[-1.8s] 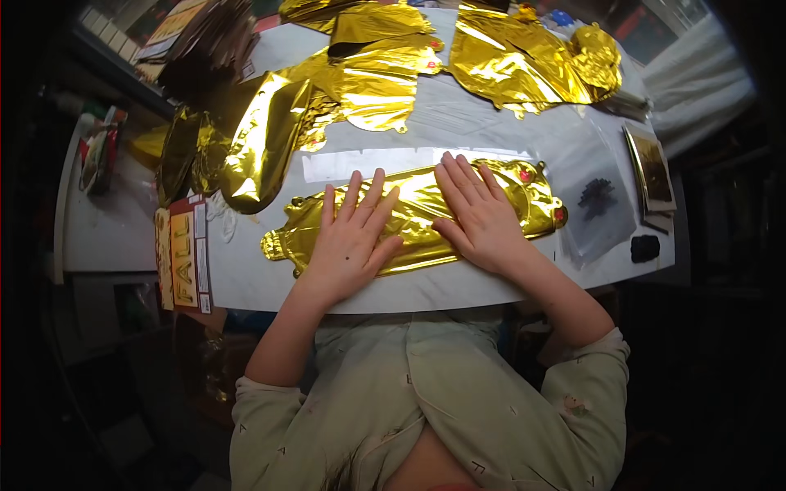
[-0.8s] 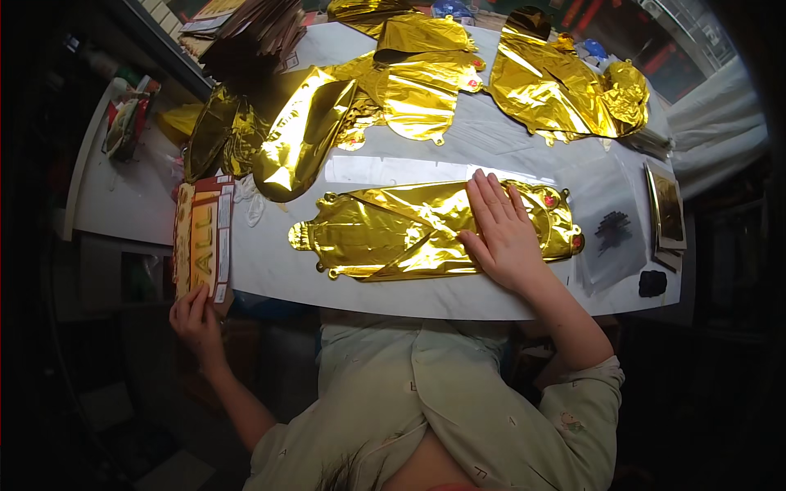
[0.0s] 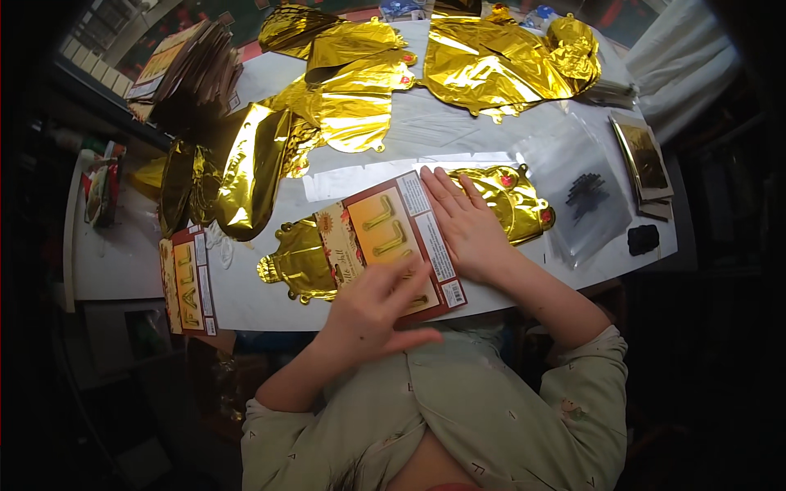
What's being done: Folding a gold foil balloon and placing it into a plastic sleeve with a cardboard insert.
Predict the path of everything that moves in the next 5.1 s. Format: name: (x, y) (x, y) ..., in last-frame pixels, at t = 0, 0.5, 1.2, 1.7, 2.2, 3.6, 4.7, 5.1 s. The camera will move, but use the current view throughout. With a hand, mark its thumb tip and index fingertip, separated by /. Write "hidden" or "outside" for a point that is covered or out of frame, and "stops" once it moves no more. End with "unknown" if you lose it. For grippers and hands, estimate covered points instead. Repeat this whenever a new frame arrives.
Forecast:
gold foil balloon: (473, 196) (423, 221) (438, 226) (443, 223) (448, 218) (350, 251) (402, 222) (348, 253)
FALL printed cardboard insert: (388, 245) (370, 231) (376, 236) (373, 239) (375, 238) (357, 192) (343, 235) (345, 194)
left hand: (430, 322)/(429, 266) (386, 268)/(386, 217) (400, 274)/(391, 221) (401, 273)/(391, 220) (400, 272)/(392, 221) (380, 277)/(377, 249) (381, 269)/(378, 227) (382, 287)/(374, 240)
right hand: (426, 230)/(422, 181) (425, 229)/(419, 182) (437, 192)/(431, 172) (438, 190)/(440, 172) (450, 185)/(452, 173) (412, 270)/(405, 207) (390, 263)/(380, 233) (366, 293)/(345, 242)

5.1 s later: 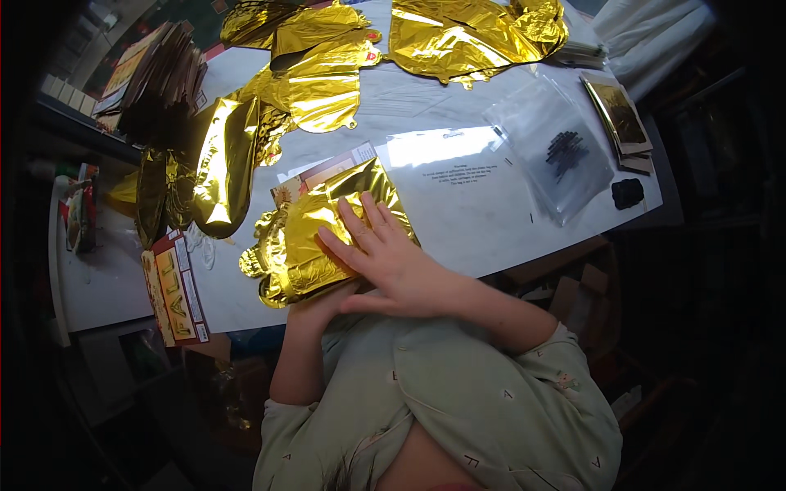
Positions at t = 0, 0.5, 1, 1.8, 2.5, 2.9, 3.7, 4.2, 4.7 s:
gold foil balloon: (332, 233) (327, 232) (413, 186) (442, 185) (339, 226) (334, 225) (329, 228) (329, 220) (337, 215)
FALL printed cardboard insert: (322, 176) (325, 171) (354, 222) (373, 247) (388, 266) (387, 267) (348, 307) stops
left hand: (371, 267)/(357, 220) (370, 259)/(357, 221) (360, 249)/(361, 212) unknown
right hand: (355, 273)/(327, 223) (375, 264)/(339, 214) (423, 203)/(424, 169) (441, 194)/(438, 172) (374, 207)/(375, 149) (361, 214)/(363, 160) (361, 213)/(365, 156) (359, 218)/(363, 159) (366, 309)/(338, 247)

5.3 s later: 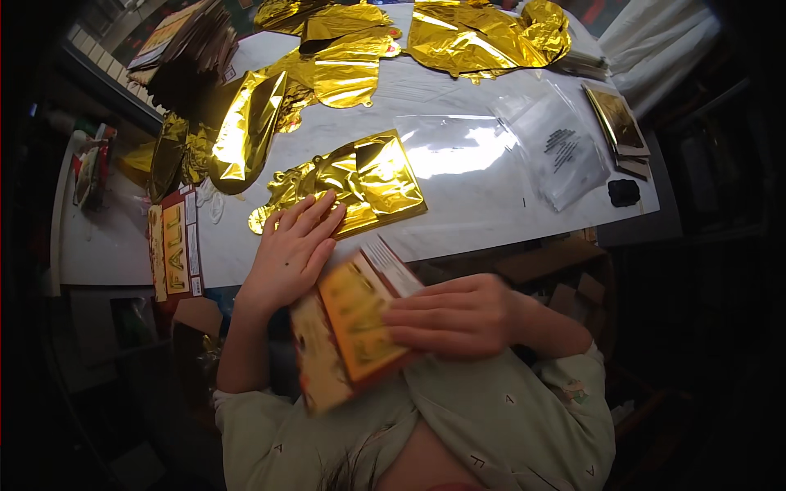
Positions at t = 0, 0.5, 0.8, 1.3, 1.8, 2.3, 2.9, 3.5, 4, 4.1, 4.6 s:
gold foil balloon: (350, 187) (298, 188) (300, 192) (318, 205) (308, 211) (300, 207) (300, 202) (297, 211) (324, 193) (348, 188) (319, 197)
FALL printed cardboard insert: (356, 322) (377, 174) (378, 182) stops
left hand: (328, 244)/(339, 207) (327, 241)/(335, 215) (333, 242)/(336, 214) (327, 247)/(322, 213) (296, 244)/(251, 214) (311, 225)/(241, 192) (333, 226)/(244, 190) (323, 228)/(303, 215) (321, 217)/(313, 190) (340, 218)/(331, 181) (316, 203)/(311, 164)
right hand: (426, 332)/(402, 312) (449, 220)/(420, 206) (433, 223)/(412, 203) (391, 220)/(358, 185) (389, 226)/(355, 189) (384, 230)/(352, 190) (381, 230)/(352, 191) (381, 230)/(352, 191) (380, 230)/(353, 190) (380, 229)/(359, 195) (377, 225)/(379, 209)

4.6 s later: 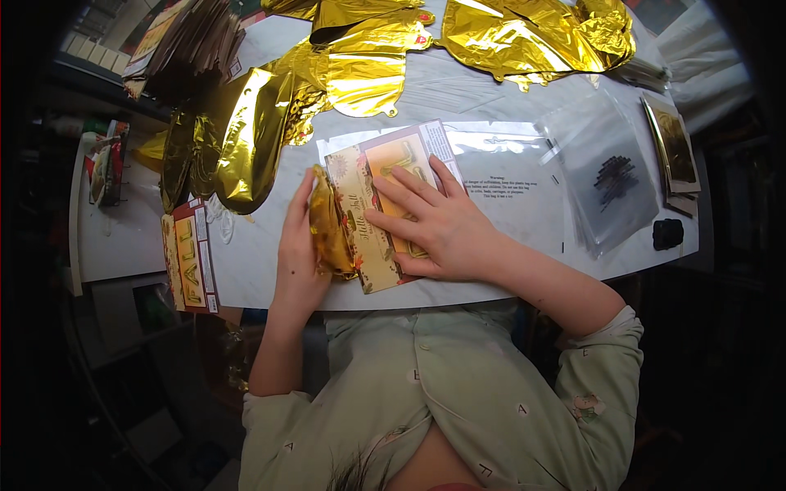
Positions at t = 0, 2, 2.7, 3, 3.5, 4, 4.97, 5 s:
gold foil balloon: (332, 223) (390, 211) (391, 207) (392, 208) (394, 208) (394, 218) (391, 287) (394, 280)
FALL printed cardboard insert: (398, 204) (409, 157) (461, 269) (551, 221) (554, 209) stops
left hand: (329, 230)/(322, 185) (365, 231)/(354, 175) (364, 230)/(353, 174) unknown
right hand: (395, 256)/(399, 234) (408, 275)/(441, 244) (501, 328)/(487, 306) (570, 292)/(569, 258) (390, 275)/(379, 261) (391, 294)/(396, 273) (437, 290)/(432, 286) (443, 270)/(440, 270)

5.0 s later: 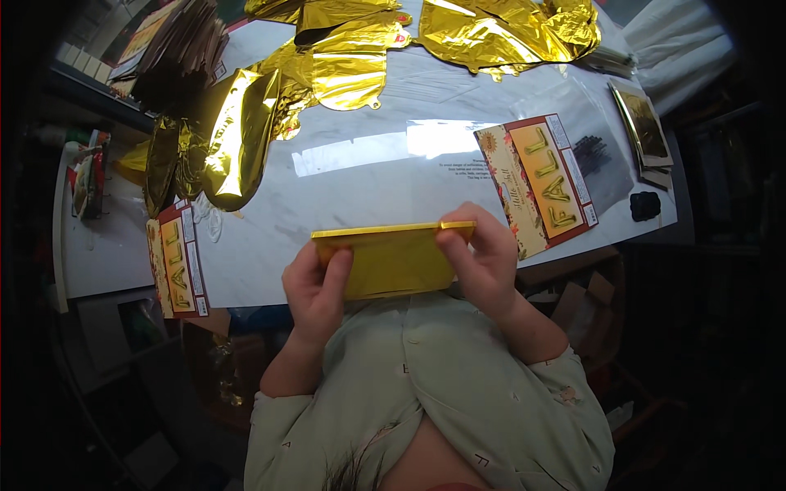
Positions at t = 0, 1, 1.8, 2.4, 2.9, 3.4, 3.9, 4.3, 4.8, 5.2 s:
gold foil balloon: (391, 259) (266, 240) (224, 277) (340, 244) (389, 238) (402, 235) (467, 218) (507, 196) (415, 224) (413, 220)
FALL printed cardboard insert: (538, 183) (537, 183) (422, 201) (403, 170) stops
small white ribbon bundle: (214, 226) (214, 226) (214, 226) (214, 226) (214, 226) (214, 226) (218, 226) (423, 229) hidden hidden
left hand: (350, 260)/(360, 249) (215, 253)/(214, 244) (180, 307)/(178, 284) (275, 245)/(280, 237) (315, 220)/(335, 223) (312, 210)/(327, 216) (222, 234)/(216, 231) (403, 241)/(403, 228) (363, 229)/(356, 186) (415, 246)/(387, 188)
right hand: (439, 243)/(435, 244) (512, 270)/(538, 215) (477, 135)/(479, 107) (430, 191)/(431, 142) (420, 203)/(416, 193) (435, 196)/(429, 180) (507, 181)/(498, 167) (552, 174)/(537, 151) (444, 186)/(447, 161) (447, 185)/(461, 145)

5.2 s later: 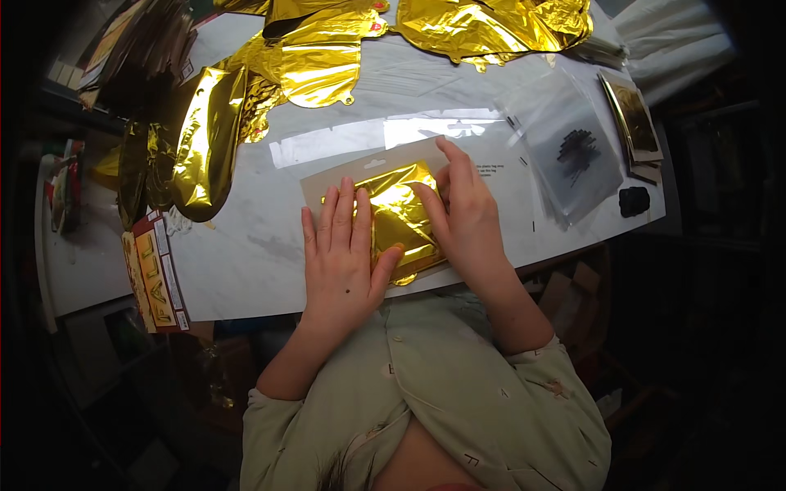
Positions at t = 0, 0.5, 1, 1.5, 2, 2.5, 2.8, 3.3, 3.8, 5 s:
right hand: (425, 186)/(440, 143) (398, 227)/(399, 167) (396, 226)/(396, 166) (412, 247)/(412, 184) (440, 271)/(431, 250) (406, 288)/(404, 270) (400, 284)/(402, 273) (405, 269)/(394, 259) (400, 258)/(402, 244) (400, 228)/(403, 164)

